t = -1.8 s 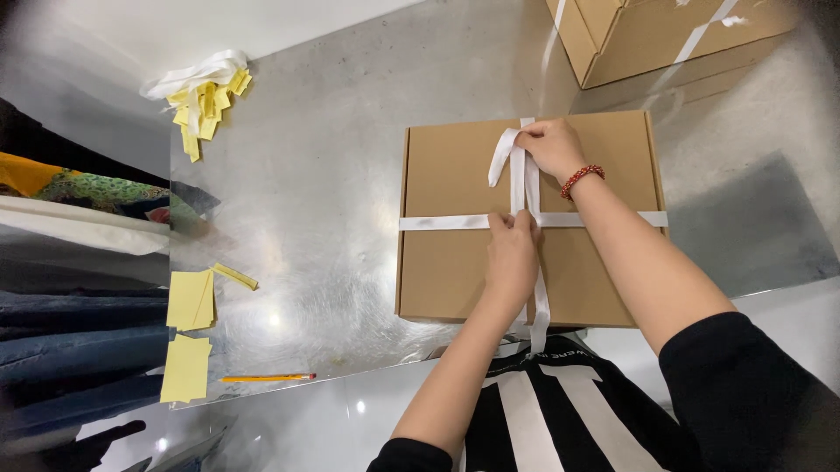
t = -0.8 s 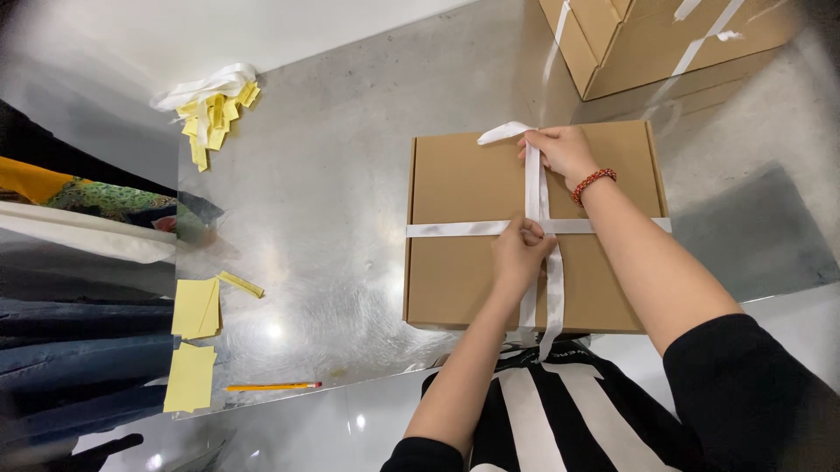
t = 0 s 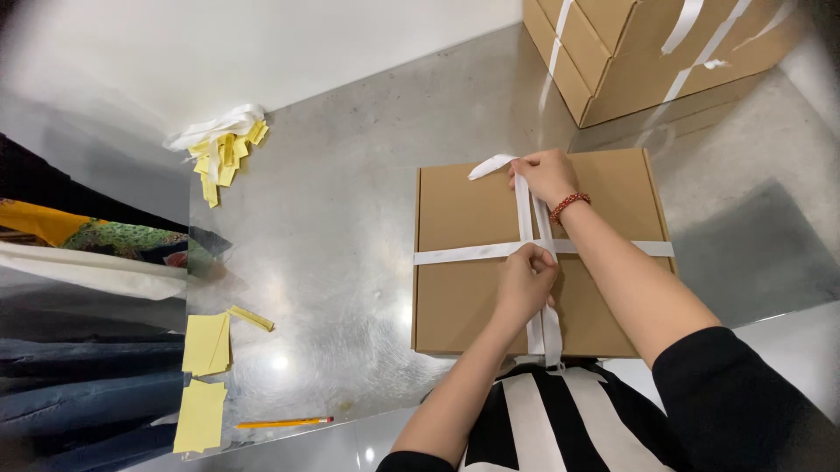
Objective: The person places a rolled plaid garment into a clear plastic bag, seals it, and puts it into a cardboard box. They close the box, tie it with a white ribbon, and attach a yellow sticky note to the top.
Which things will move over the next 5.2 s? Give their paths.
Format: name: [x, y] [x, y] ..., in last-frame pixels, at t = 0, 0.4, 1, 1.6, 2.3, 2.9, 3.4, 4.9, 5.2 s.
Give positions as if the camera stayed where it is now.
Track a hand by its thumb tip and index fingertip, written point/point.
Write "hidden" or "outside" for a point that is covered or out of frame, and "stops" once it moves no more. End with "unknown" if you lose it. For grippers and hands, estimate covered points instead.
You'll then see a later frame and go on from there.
flat brown cardboard box: [542, 250] [532, 264] [531, 271] [538, 253] stops
white ribbon: [539, 245] [531, 254] [528, 281] [525, 276] [517, 269] [539, 261] [542, 272] [543, 265] [545, 267]
left hand: [551, 269]/[551, 267] [524, 268]/[530, 238] [506, 284]/[517, 276] [497, 285]/[523, 283] [495, 284]/[489, 290] [538, 236]/[541, 246] [544, 260]/[547, 263] [560, 267]/[563, 256] [554, 266]/[557, 257]
right hand: [505, 164]/[508, 170] [574, 153]/[566, 162] [629, 326]/[614, 323] [564, 310]/[573, 307] [582, 311]/[587, 330] [574, 212]/[582, 241] [558, 266]/[554, 284] [549, 276]/[540, 267] [554, 276]/[567, 260]

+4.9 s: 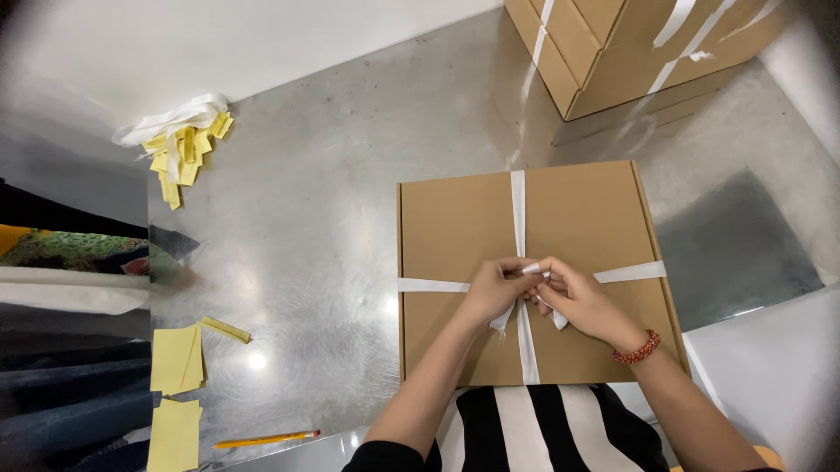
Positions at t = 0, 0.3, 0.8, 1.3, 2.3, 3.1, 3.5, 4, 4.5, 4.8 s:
white ribbon: [529, 277] [531, 278] [534, 282] [543, 289] [540, 285] [528, 285] stops
left hand: [547, 279]/[550, 267] [541, 278]/[543, 267] [537, 276]/[518, 270] [536, 302]/[541, 296] [531, 290]/[542, 293] [472, 295]/[467, 295] [513, 335]/[509, 329] [550, 329]/[550, 318] [518, 279]/[530, 266] [512, 285]/[525, 282]
right hand: [535, 288]/[526, 278] [540, 287]/[553, 270] [543, 291]/[555, 272] [557, 282]/[557, 254] [548, 287]/[549, 263] [587, 285]/[590, 267] [558, 253]/[559, 230] [569, 292]/[568, 287] [509, 338]/[538, 308] [504, 348]/[512, 317]

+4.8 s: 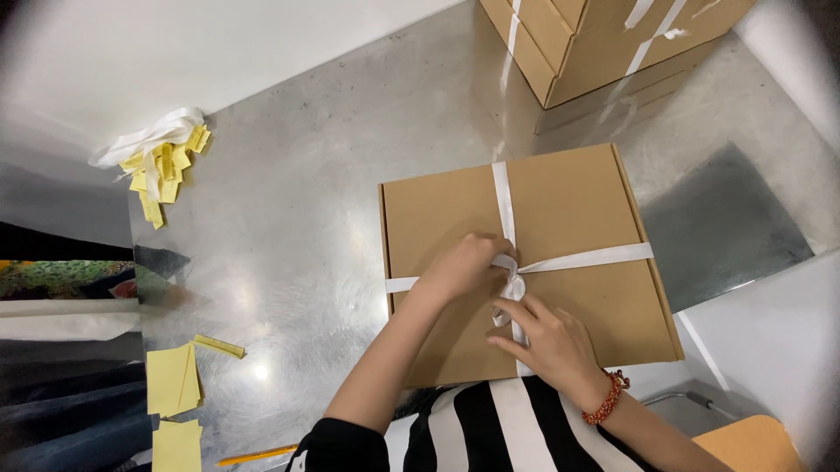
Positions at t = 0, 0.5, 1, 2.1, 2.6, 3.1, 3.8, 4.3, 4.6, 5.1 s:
flat brown cardboard box: [518, 266] [518, 266] [518, 266] [518, 266] [518, 266] [518, 266] [518, 264] [479, 250] [466, 237] [451, 247]
white ribbon: [516, 273] [514, 273] [514, 274] [521, 268] [518, 273] [516, 274] [514, 268] [474, 253] [461, 242] [454, 253]
left hand: [497, 274]/[510, 270] [493, 276]/[493, 271] [485, 290]/[489, 282] [522, 299]/[522, 278] [479, 283]/[476, 280] [472, 250]/[471, 242] [382, 302]/[396, 292] [356, 307]/[361, 292] [344, 329]/[347, 312] [294, 440]/[294, 424]
right hand: [493, 338]/[499, 306] [568, 287]/[558, 282] [565, 257]/[556, 251] [539, 237]/[532, 225] [528, 273]/[517, 264] [550, 275]/[549, 259] [669, 316]/[642, 302] [612, 281]/[604, 267] [585, 242]/[585, 211] [339, 385]/[328, 383]

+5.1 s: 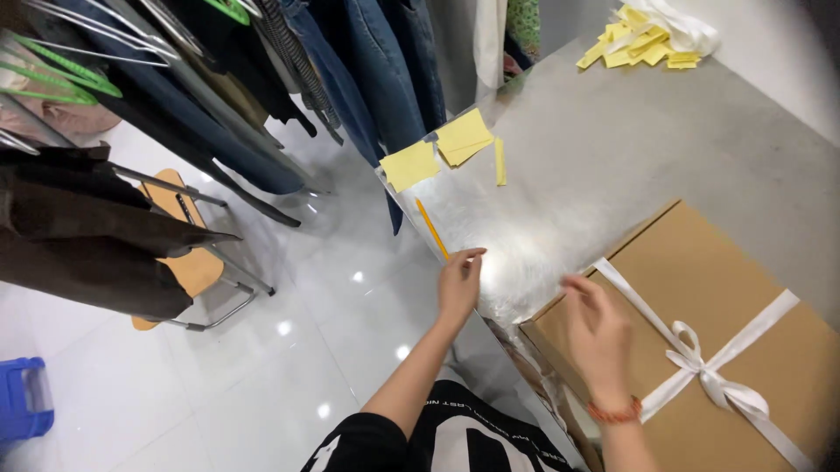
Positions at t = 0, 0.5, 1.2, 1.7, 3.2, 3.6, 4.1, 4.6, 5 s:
yellow pencil: [434, 233] [433, 214] [510, 164] [594, 242] outside outside outside stops
folded yellow sticky note: [500, 161] [500, 161] [500, 151] [573, 213] outside [750, 470] outside stops
left hand: [479, 259]/[488, 254] [393, 206]/[399, 199] [441, 169]/[449, 164] [574, 210]/[576, 215] outside/[744, 467] [708, 465]/[735, 465] [705, 456]/[727, 463] stops
right hand: [569, 295]/[564, 284] [428, 219]/[440, 216] [497, 166]/[501, 176] [570, 238]/[574, 239] outside [767, 469]/[762, 460] [726, 468]/[727, 461] stops

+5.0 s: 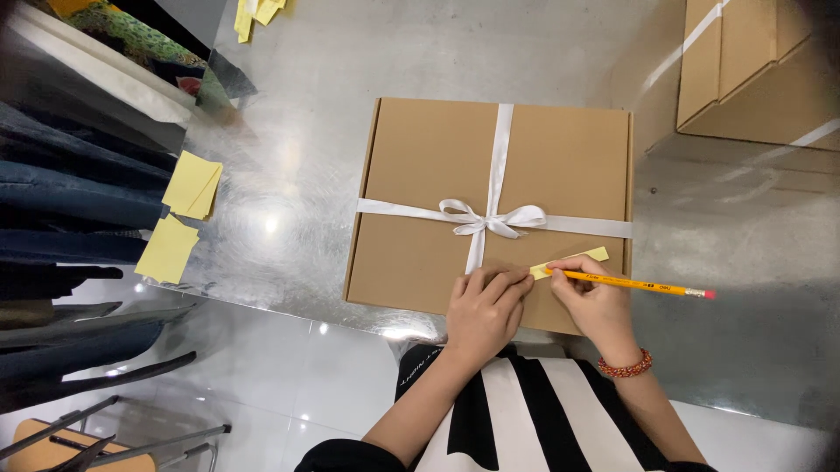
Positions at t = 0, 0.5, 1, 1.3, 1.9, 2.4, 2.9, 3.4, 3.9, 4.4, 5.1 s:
yellow pencil: [629, 283] [634, 283] [643, 288] [649, 288] [642, 305] [654, 307] [652, 301] [625, 291] [653, 291] [644, 292] [660, 294]
left hand: [516, 289]/[530, 284] [515, 290]/[531, 283] [517, 292]/[532, 284] [528, 286]/[531, 280] [539, 271]/[534, 259] [531, 274]/[530, 279] [530, 287]/[532, 281] [528, 290]/[540, 277] [541, 289]/[550, 272] [539, 291]/[552, 275] [541, 284]/[544, 278]
right hand: [556, 274]/[550, 269] [560, 274]/[554, 268] [571, 271]/[564, 266] [580, 266]/[572, 261] [611, 245]/[596, 230] [614, 250]/[597, 238] [601, 255]/[580, 239] [561, 270]/[555, 265] [590, 260]/[583, 258] [575, 270]/[569, 265] [593, 268]/[586, 264]

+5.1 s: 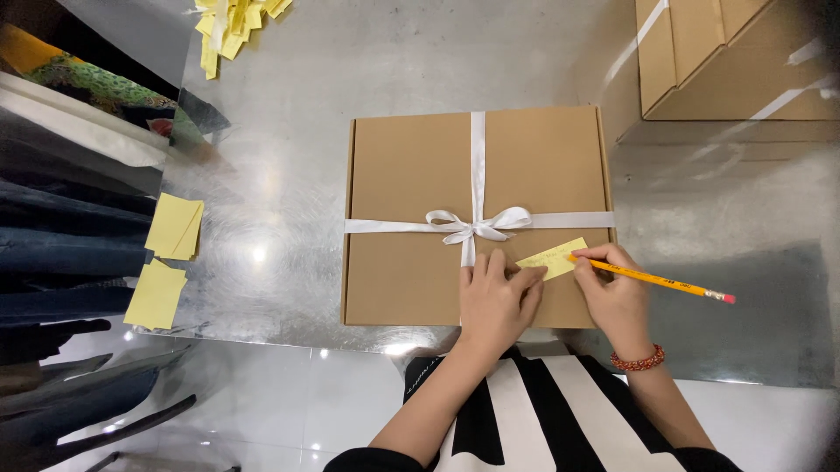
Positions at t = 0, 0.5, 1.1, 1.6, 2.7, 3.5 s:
yellow pencil: [650, 278] [622, 287] [653, 271] [613, 196] [527, 214] [314, 238]
folded yellow sticky note: [551, 260] [557, 261] [554, 241] [521, 172] [477, 211] [442, 226]
left hand: [535, 283]/[537, 276] [534, 276]/[523, 259] [533, 253]/[527, 250] [502, 181]/[486, 185] [426, 180]/[424, 169] [307, 261]/[305, 252]
right hand: [583, 261]/[575, 257] [598, 245]/[588, 233] [582, 234]/[589, 225] [551, 163]/[565, 159] [498, 204]/[501, 184] [313, 238]/[306, 222]

